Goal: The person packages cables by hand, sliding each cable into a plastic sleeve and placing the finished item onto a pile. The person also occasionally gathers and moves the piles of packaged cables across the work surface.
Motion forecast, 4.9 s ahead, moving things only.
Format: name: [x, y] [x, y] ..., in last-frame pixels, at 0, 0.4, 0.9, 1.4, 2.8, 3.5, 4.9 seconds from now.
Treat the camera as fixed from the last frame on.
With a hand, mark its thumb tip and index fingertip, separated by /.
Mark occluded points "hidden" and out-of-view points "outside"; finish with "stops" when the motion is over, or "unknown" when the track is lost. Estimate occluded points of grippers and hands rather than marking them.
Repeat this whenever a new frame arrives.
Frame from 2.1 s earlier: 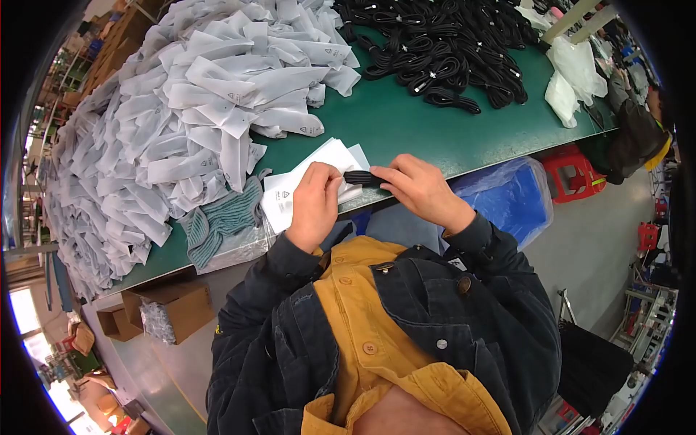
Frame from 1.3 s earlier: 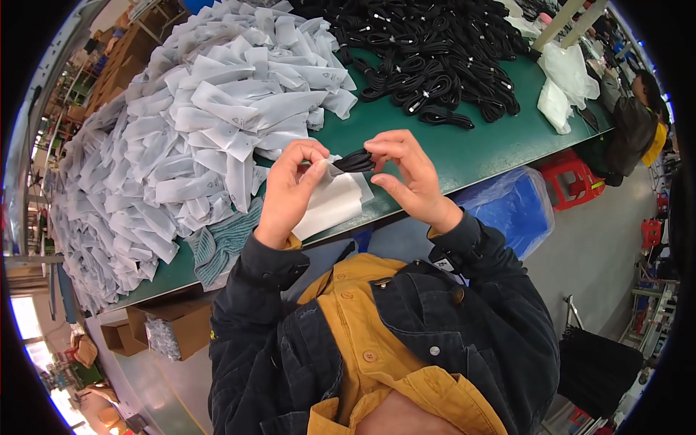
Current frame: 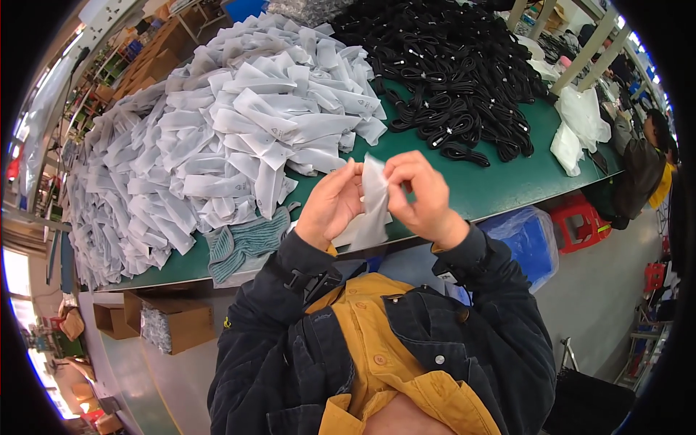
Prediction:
translucent plastic sleeve: [373, 201] [247, 96] hidden hidden hidden hidden hidden
coiled black cable: [465, 154] [465, 154] [449, 161] [422, 177] [398, 222] hidden hidden
translucent plastic sleeve: hidden [326, 222] [326, 222] [326, 222] [330, 205] [300, 137] hidden
left hand: [357, 170]/[373, 167] [249, 100]/[221, 88] [259, 250]/[254, 243] [366, 224]/[362, 215] [368, 228]/[371, 223] [255, 104]/[266, 98] [362, 219]/[360, 216]
right hand: [388, 184]/[388, 175] [439, 121]/[434, 108] [461, 180]/[458, 156] [421, 195]/[423, 172] [392, 233]/[389, 216] [405, 172]/[404, 149] [406, 223]/[396, 217]

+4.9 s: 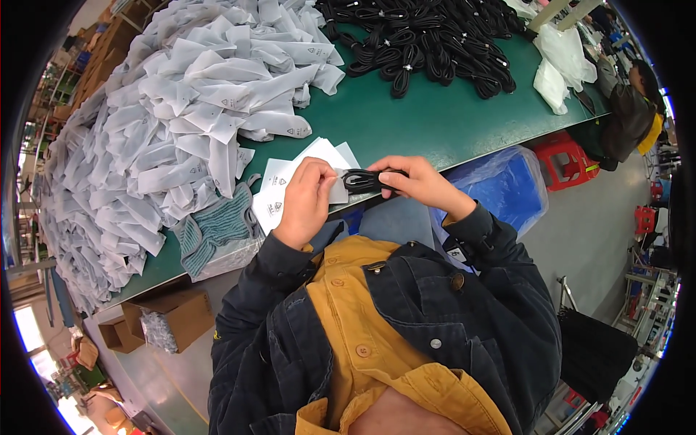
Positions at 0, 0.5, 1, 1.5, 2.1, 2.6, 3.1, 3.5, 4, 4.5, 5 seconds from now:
coiled black cable: [372, 181] [374, 166] [372, 171] [369, 189] [364, 144] hidden hidden hidden hidden hidden hidden
translucent plastic sleeve: [294, 178] [283, 177] [297, 184] [293, 180] [336, 163] [277, 120] [199, 73] hidden hidden hidden hidden
coiled black cable: hidden hidden hidden hidden hidden hidden hidden hidden [383, 78] [375, 110] [372, 157]
left hand: [331, 179]/[328, 176] [323, 173]/[323, 170] [324, 171]/[321, 170] [337, 177]/[338, 174] [327, 140]/[325, 138] [233, 79]/[236, 79] [145, 49]/[155, 51] [287, 138]/[267, 99] [335, 212]/[331, 164] [338, 186]/[334, 181] [331, 181]/[327, 181]
right hand: [382, 177]/[369, 171] [386, 161]/[373, 168] [383, 172]/[377, 165] [371, 182]/[362, 179] [365, 163]/[365, 142] [383, 122]/[374, 110] [391, 96]/[386, 90] [363, 67]/[362, 48] [393, 86]/[396, 71] [393, 121]/[398, 112] [386, 168]/[382, 154]

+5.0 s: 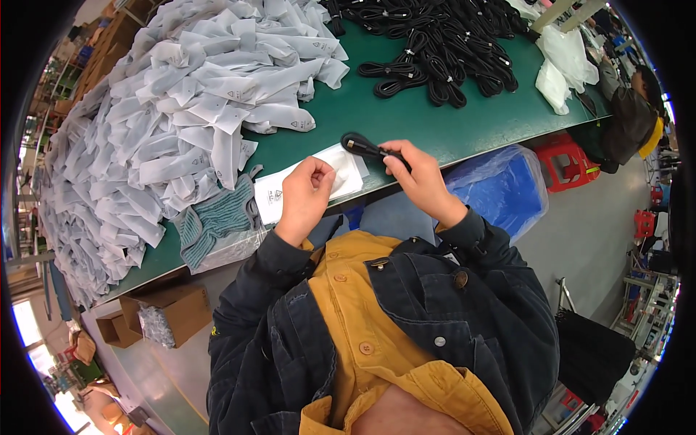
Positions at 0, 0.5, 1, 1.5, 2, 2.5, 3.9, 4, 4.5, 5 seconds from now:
coiled black cable: [374, 151] [373, 180] [366, 159] hidden hidden hidden hidden hidden hidden hidden
translucent plastic sleeve: [304, 185] [300, 186] [333, 178] hidden hidden hidden hidden hidden hidden hidden
coiled black cable: [387, 70] [387, 70] [387, 70] [388, 70] [378, 139] [377, 167] hidden hidden hidden hidden
translucent plastic sleeve: hidden hidden hidden [311, 180] [305, 185] [304, 185] [248, 96] [251, 121] stops
coiled black cable: [400, 85] [400, 85] [400, 85] [400, 85] [400, 85] [400, 85] [405, 96] [412, 98] [376, 152] [374, 169]
translucent plastic sleeve: hidden hidden hidden hidden hidden hidden [322, 179] [322, 179] [307, 183] [306, 184]
left hand: [332, 175]/[328, 175] [335, 178]/[333, 176] [335, 161]/[329, 159] [252, 108]/[245, 97] [335, 177]/[329, 178] [332, 183]/[331, 180] [227, 96]/[213, 85] [315, 161]/[309, 145] [335, 177]/[332, 176] [330, 178]/[330, 178]
right hand: [388, 162]/[384, 149] [380, 185]/[376, 178] [362, 171]/[362, 148] [404, 80]/[399, 62] [400, 143]/[392, 140] [395, 169]/[388, 166] [401, 99]/[402, 88] [401, 110]/[403, 99] [389, 164]/[378, 140] [396, 183]/[377, 164]

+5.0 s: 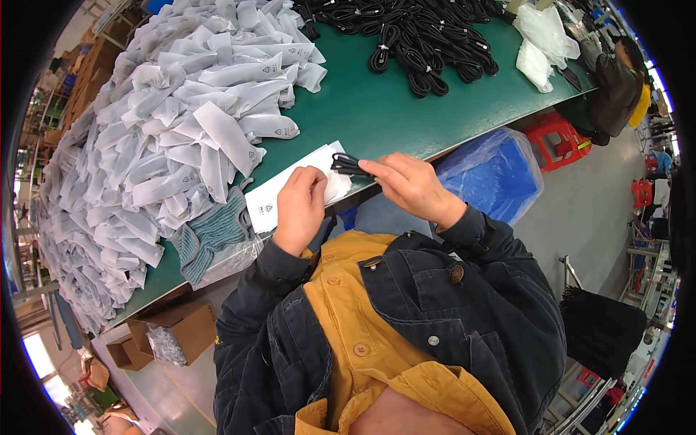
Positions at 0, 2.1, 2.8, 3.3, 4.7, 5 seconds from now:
translucent plastic sleeve: [296, 189] [268, 128] [268, 128] [268, 128] hidden hidden
translucent plastic sleeve: hidden [295, 191] [296, 190] [296, 189] [256, 115] [255, 118]
left hand: [320, 181]/[319, 181] [324, 181]/[322, 180] [325, 182]/[324, 180] [325, 181]/[323, 179] [212, 83]/[222, 84] [208, 58]/[219, 56]
right hand: [385, 179]/[363, 162] [373, 175]/[362, 155] [376, 180]/[362, 162] [375, 182]/[362, 166] [344, 107]/[346, 99] [363, 80]/[366, 77]

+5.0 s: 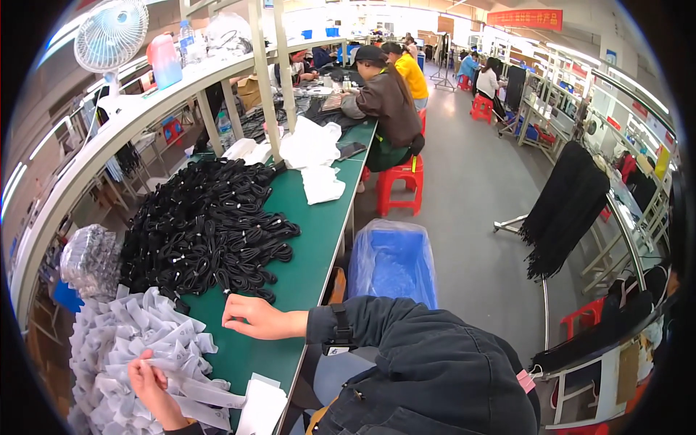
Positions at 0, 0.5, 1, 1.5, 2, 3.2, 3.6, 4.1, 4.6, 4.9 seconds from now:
coiled black cable: hidden hidden hidden [247, 304] [256, 321] [285, 380] [281, 400] [247, 385] hidden hidden
translucent plastic sleeve: [262, 408] [262, 408] [262, 408] [262, 408] [262, 408] [258, 417] [262, 416] [251, 393] [207, 377] [208, 373]
left hand: [140, 364]/[145, 359] [223, 393]/[216, 373] [209, 403]/[198, 381] outside outside [265, 398]/[263, 399] [269, 401]/[268, 401] [218, 383]/[224, 381] [161, 368]/[166, 367] [203, 398]/[196, 391]
right hand: [230, 328]/[231, 324] [231, 304]/[221, 288] [245, 307]/[241, 302] [253, 316]/[251, 310] [266, 328]/[259, 322] [293, 377]/[276, 374] [277, 395]/[274, 392] [253, 397]/[244, 384] [233, 357]/[228, 351] [262, 287]/[260, 282]

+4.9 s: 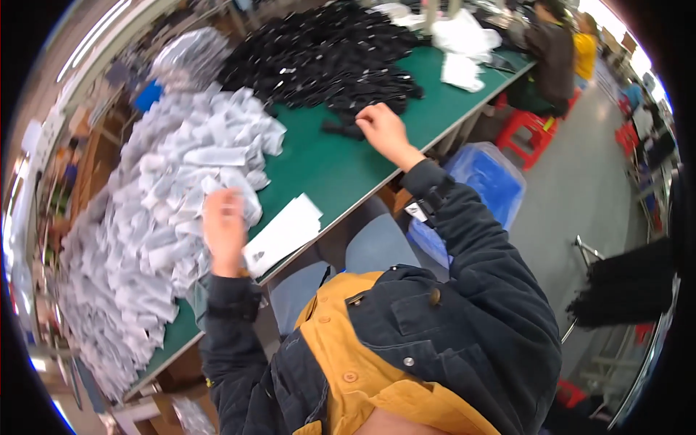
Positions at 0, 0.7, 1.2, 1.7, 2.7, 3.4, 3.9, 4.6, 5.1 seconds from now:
translucent plastic sleeve: [253, 180] [266, 171] stops
coiled black cable: [346, 129] [331, 192] [333, 209] [333, 212] [334, 221] hidden hidden hidden hidden
translucent plastic sleeve: [281, 236] [277, 242] [275, 243] [274, 243] [267, 235] [196, 176] [211, 195] stops
coiled black cable: [367, 131] [367, 131] [367, 131] [367, 131] [367, 131] [371, 128] [331, 177] [324, 208] [314, 213]
translucent plastic sleeve: hidden hidden hidden hidden hidden [276, 237] [277, 241] [274, 243] [287, 221]
left hand: [234, 201]/[232, 192] [297, 227]/[293, 226] [299, 230]/[295, 228] [301, 233]/[296, 231] [301, 227]/[297, 224] [214, 192]/[207, 184] [307, 232]/[302, 230] [300, 229]/[297, 228] [296, 217]/[293, 217]
right hand: [355, 124]/[357, 119] [340, 198]/[341, 188] [345, 214]/[344, 203] [347, 217]/[345, 207] [339, 226]/[332, 212] [375, 134]/[373, 121] [340, 181]/[335, 172] [336, 207]/[327, 198] [325, 218]/[315, 210]

